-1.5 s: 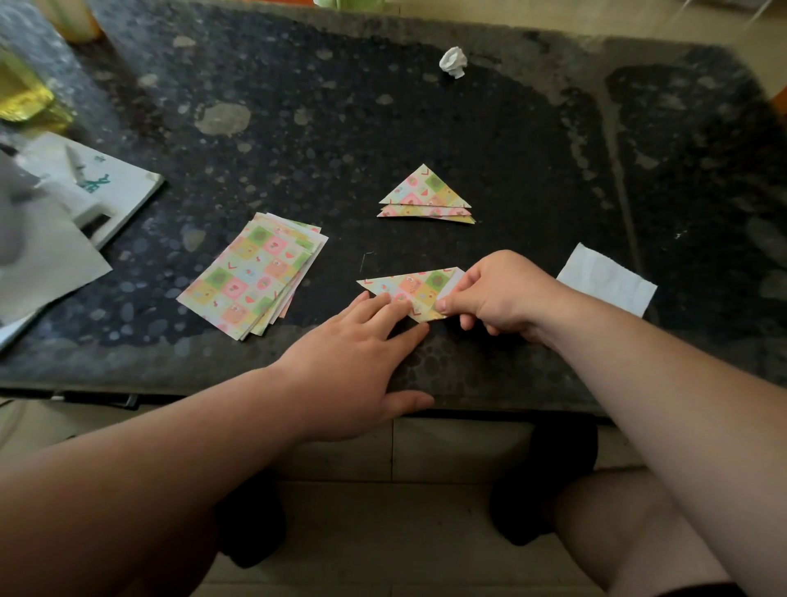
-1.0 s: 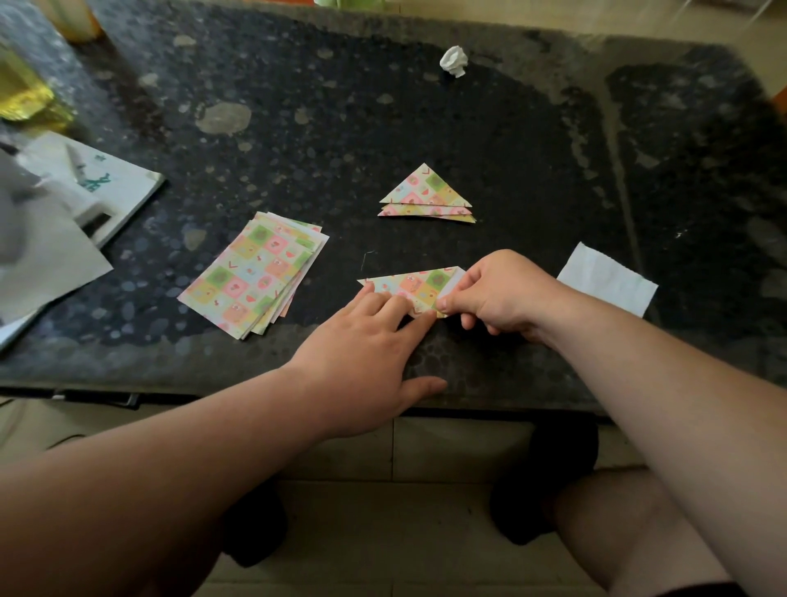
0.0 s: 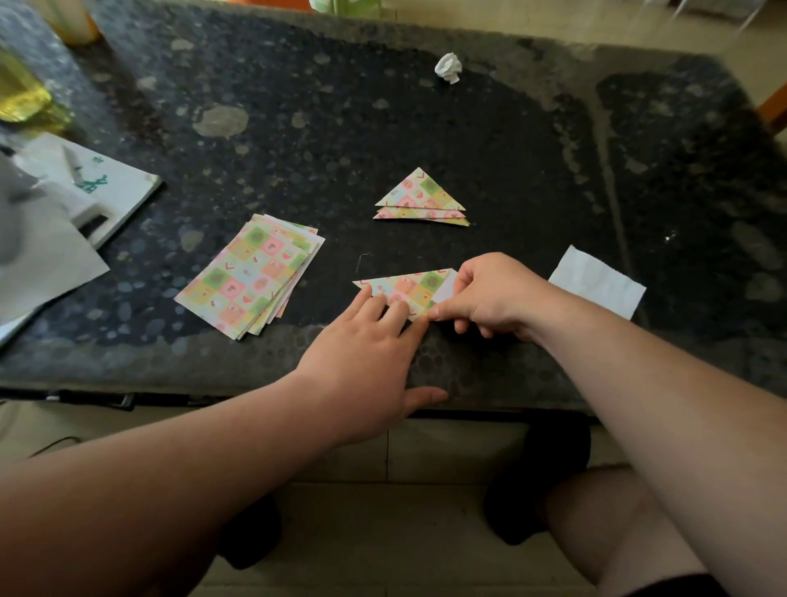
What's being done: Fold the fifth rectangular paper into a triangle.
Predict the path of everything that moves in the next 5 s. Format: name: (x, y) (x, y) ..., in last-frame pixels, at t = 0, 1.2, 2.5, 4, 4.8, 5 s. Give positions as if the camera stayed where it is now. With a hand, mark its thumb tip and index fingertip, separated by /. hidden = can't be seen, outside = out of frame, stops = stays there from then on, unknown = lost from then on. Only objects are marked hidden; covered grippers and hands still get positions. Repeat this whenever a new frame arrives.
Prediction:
pink and green patterned paper sheet: (411, 291) (412, 290) (426, 295) (425, 294) (429, 280) (435, 295)
left hand: (449, 386)/(430, 303) (451, 378)/(424, 304) (421, 275)/(405, 288) (407, 279)/(393, 270) (413, 310)/(405, 310) (427, 281)/(419, 282)
right hand: (427, 311)/(454, 300) (432, 302)/(445, 312) (439, 313)/(458, 310) (459, 263)/(470, 253) (448, 263)/(451, 226) (441, 269)/(442, 231)

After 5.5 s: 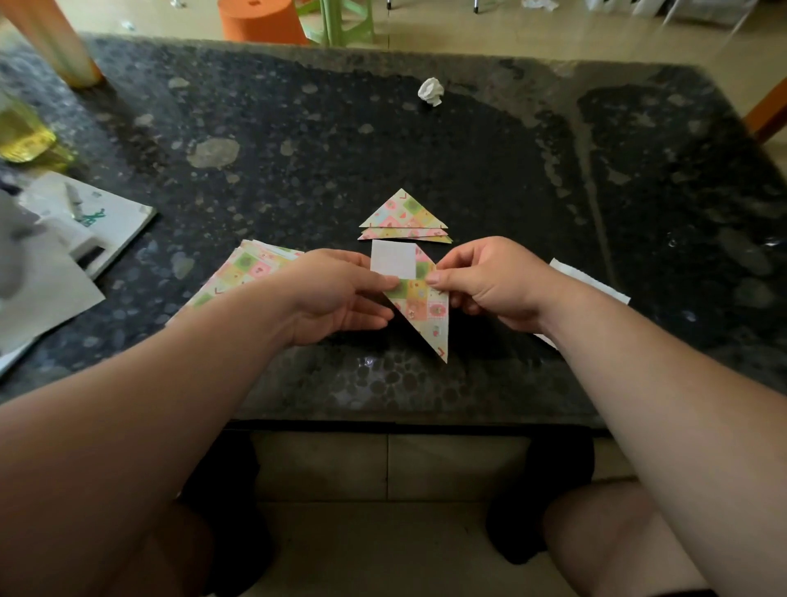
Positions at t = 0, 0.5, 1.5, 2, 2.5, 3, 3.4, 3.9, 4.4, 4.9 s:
pink and green patterned paper sheet: (414, 292) (410, 251) (422, 325) stops
left hand: (399, 286)/(396, 283) (390, 263)/(392, 255) (393, 325)/(377, 347) (393, 320)/(378, 336) (400, 333)/(379, 339) (397, 329)/(375, 339) (396, 326)/(376, 333) (394, 332)/(376, 343) (394, 331)/(375, 337) (394, 338)/(416, 339)
right hand: (424, 282)/(430, 288) (430, 257)/(437, 260) (451, 335)/(447, 338) (439, 328)/(449, 337) (440, 330)/(450, 342) stops

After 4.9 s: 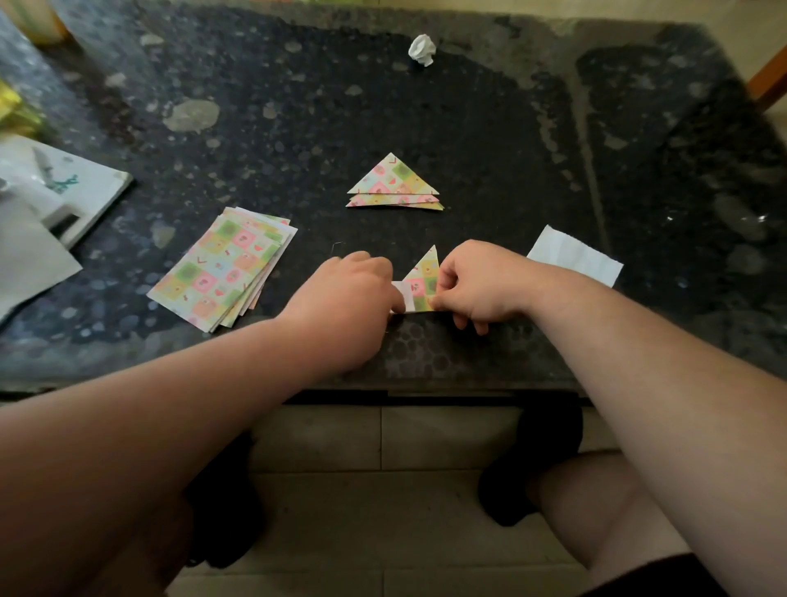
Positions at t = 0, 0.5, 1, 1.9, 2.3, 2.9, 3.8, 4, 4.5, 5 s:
pink and green patterned paper sheet: (416, 289) (414, 285) (419, 282) (417, 285) (414, 290) (411, 287) (411, 293) (413, 292) (395, 276) (394, 307)
left hand: (383, 305)/(407, 307) (420, 362)/(415, 325) (428, 352)/(425, 286) (449, 391)/(414, 289) (419, 406)/(393, 303) (451, 392)/(438, 304) (365, 316)/(355, 308) (372, 310)/(359, 288) (373, 286)/(378, 283) (377, 316)/(378, 318)
right hand: (433, 296)/(444, 315) (436, 296)/(444, 309) (428, 302)/(464, 312) (419, 300)/(442, 293) (420, 305)/(448, 296) (409, 309)/(446, 293) (400, 303)/(409, 266) (404, 303)/(419, 278) (419, 265)/(414, 272) (396, 321)/(399, 308)

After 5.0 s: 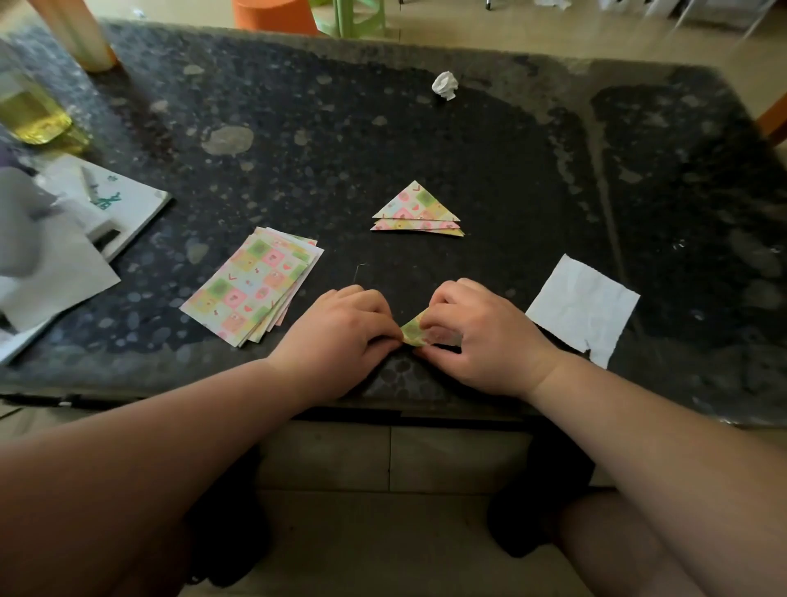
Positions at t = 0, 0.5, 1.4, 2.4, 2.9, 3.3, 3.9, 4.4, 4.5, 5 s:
pink and green patterned paper sheet: (417, 330) (421, 326) (414, 327) (412, 327) (440, 329) (459, 293) (445, 286) (428, 269) (421, 272) (426, 279)
left hand: (401, 338)/(400, 340) (408, 326)/(404, 331) (441, 445)/(416, 352) (473, 468)/(467, 361) (411, 347)/(394, 293) (421, 305)/(420, 306) (418, 300)/(412, 290) (404, 233)/(400, 234) (397, 235)/(390, 239) (444, 311)/(417, 261)
right hand: (418, 343)/(421, 330) (417, 335)/(425, 340) (419, 328)/(424, 336) (422, 323)/(427, 332) (460, 286)/(449, 278) (437, 310)/(457, 284) (459, 273)/(459, 285) (464, 259)/(458, 249) (468, 265)/(442, 267) (436, 286)/(417, 293)

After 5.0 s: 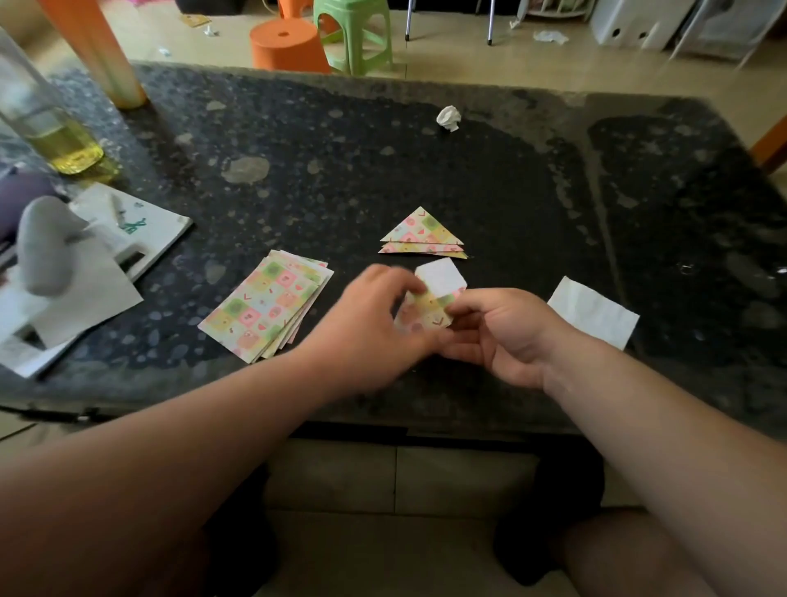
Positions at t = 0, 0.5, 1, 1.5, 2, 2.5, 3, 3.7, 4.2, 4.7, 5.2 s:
pink and green patterned paper sheet: (430, 299) (433, 327) (429, 342) (426, 338) (432, 335) (419, 367) (418, 360) (424, 347) (419, 352) (425, 356) (417, 363)
left hand: (447, 329)/(423, 282) (428, 357)/(425, 335) (421, 352)/(408, 328) (431, 380)/(430, 293) (429, 350)/(428, 295) (410, 341)/(401, 301) (423, 320)/(411, 283) (415, 309)/(428, 300) (426, 300)/(423, 302) (427, 313)/(430, 319) (429, 309)/(426, 321)
right hand: (441, 306)/(423, 312) (442, 325)/(442, 335) (444, 342)/(444, 333) (435, 345)/(434, 329) (439, 341)/(439, 325) (434, 348)/(436, 330) (433, 320)/(435, 315) (448, 301)/(435, 292) (460, 304)/(438, 307) (447, 286)/(435, 294) (431, 313)/(437, 318)

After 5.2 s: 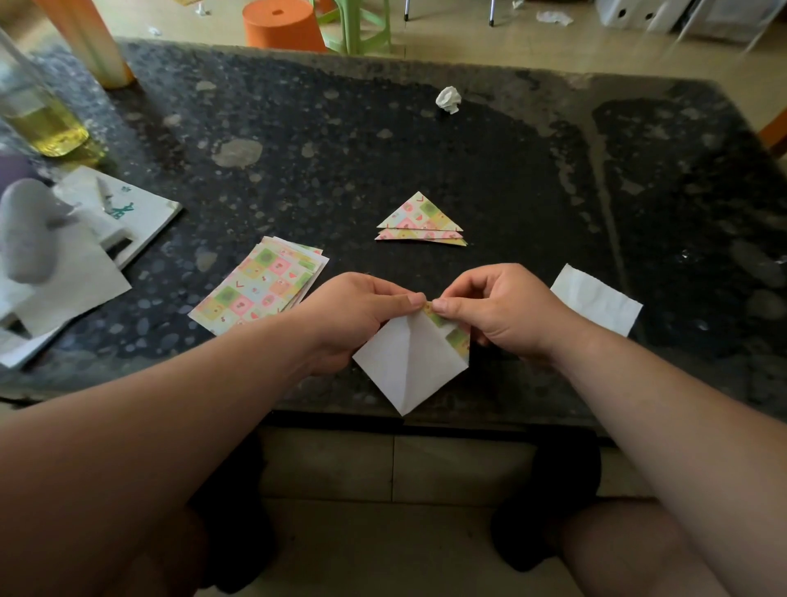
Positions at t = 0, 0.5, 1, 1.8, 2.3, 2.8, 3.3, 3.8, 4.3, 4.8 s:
pink and green patterned paper sheet: (414, 353) (416, 357) (415, 365) (416, 357) (415, 364) (426, 369) (423, 362) (424, 344) (417, 347) (418, 348)
left hand: (426, 298)/(424, 310) (428, 298)/(425, 313) (424, 305)/(424, 316) (427, 297)/(429, 307) (428, 306)/(428, 314) (427, 330)/(432, 334) (429, 314)/(434, 322) (419, 292)/(426, 303) (419, 293)/(422, 305) (425, 298)/(430, 305)
right hand: (429, 301)/(435, 307) (432, 298)/(437, 308) (422, 310)/(430, 311) (438, 293)/(434, 308) (436, 311)/(441, 321) (436, 309)/(439, 311) (433, 307)/(436, 303) (445, 280)/(442, 282) (439, 292)/(439, 289) (444, 281)/(442, 274)

